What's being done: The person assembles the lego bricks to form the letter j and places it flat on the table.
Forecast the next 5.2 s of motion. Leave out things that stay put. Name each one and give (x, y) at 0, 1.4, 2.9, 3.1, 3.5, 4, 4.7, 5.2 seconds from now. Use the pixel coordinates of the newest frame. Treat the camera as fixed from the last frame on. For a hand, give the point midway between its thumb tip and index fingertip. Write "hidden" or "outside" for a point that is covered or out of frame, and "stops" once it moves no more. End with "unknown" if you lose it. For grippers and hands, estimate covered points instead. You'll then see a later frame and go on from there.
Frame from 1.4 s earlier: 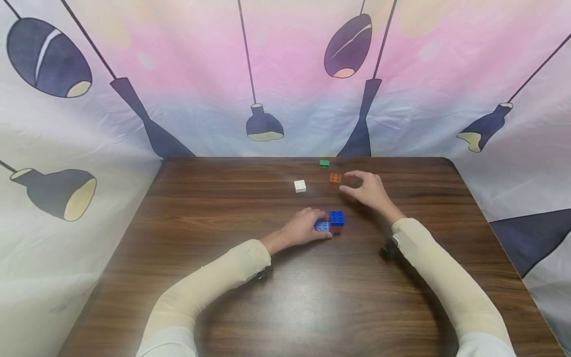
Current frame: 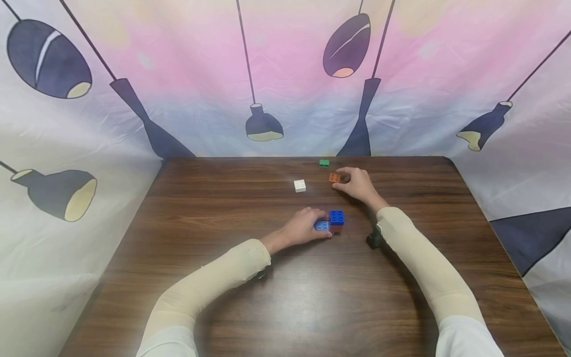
orange square lego brick: (335, 178) (340, 178) (338, 199) (338, 203) (338, 208) (338, 210) stops
right hand: (328, 177) (333, 178) (331, 201) (331, 204) (332, 209) (331, 213) stops

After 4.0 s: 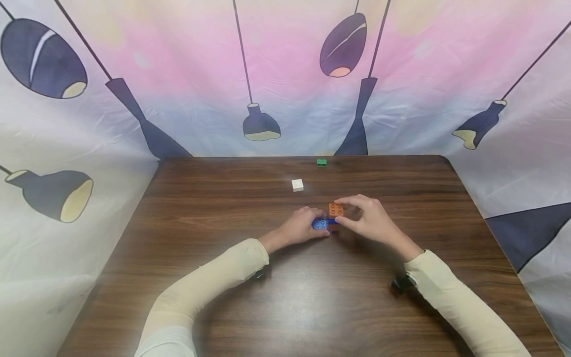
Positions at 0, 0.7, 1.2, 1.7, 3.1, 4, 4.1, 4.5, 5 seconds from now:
right hand: (329, 211) (328, 212) (329, 213) (328, 214) (331, 211) (336, 188) (333, 187) (321, 181) (307, 181)

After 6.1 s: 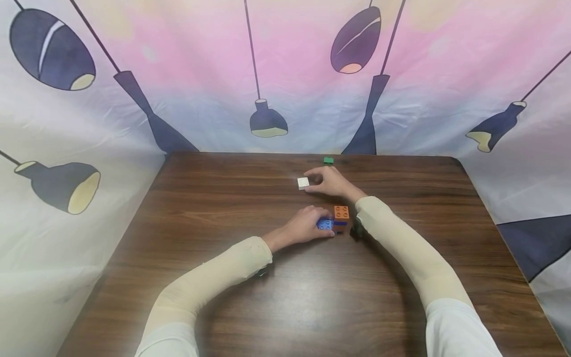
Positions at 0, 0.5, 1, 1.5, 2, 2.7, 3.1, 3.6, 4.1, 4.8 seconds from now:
white square lego brick: (303, 183) (307, 182) (320, 179) (330, 178) (336, 180) (341, 194) (343, 203) (343, 208) stops
right hand: (297, 182) (302, 182) (314, 178) (324, 177) (330, 181) (335, 195) (337, 203) (338, 209) stops

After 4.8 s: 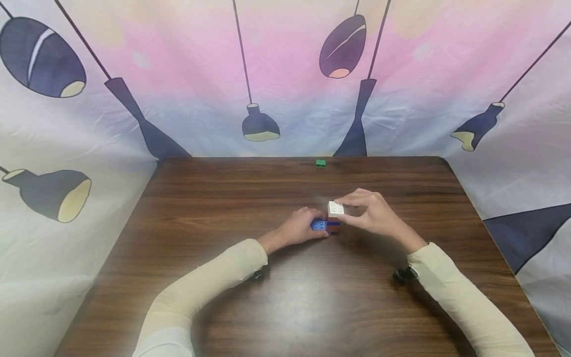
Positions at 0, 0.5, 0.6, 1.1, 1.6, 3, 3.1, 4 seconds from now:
orange square lego brick: hidden hidden hidden hidden hidden (332, 207) (331, 205) (329, 192)
white square lego brick: (335, 209) (335, 209) (335, 209) (335, 209) (336, 210) (333, 196) (333, 194) (330, 184)
left hand: (320, 227) (320, 227) (320, 227) (320, 227) (321, 228) (306, 222) (306, 221) (304, 214)
right hand: (330, 211) (330, 211) (329, 211) (329, 211) (331, 215) (329, 200) (329, 197) (325, 187)

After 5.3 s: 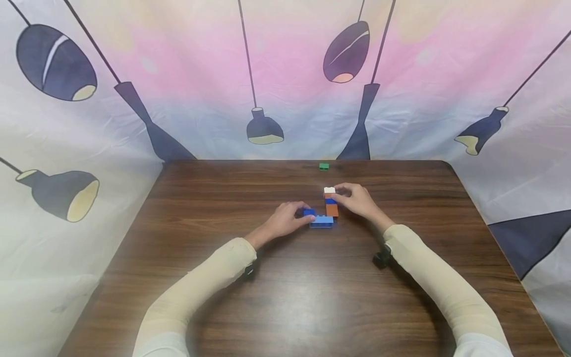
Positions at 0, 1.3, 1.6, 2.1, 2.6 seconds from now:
small green lego brick: (324, 166) (324, 166) (324, 166) (324, 171) (326, 179)
right hand: (326, 192) (320, 165) (319, 165) (320, 170) (322, 179)

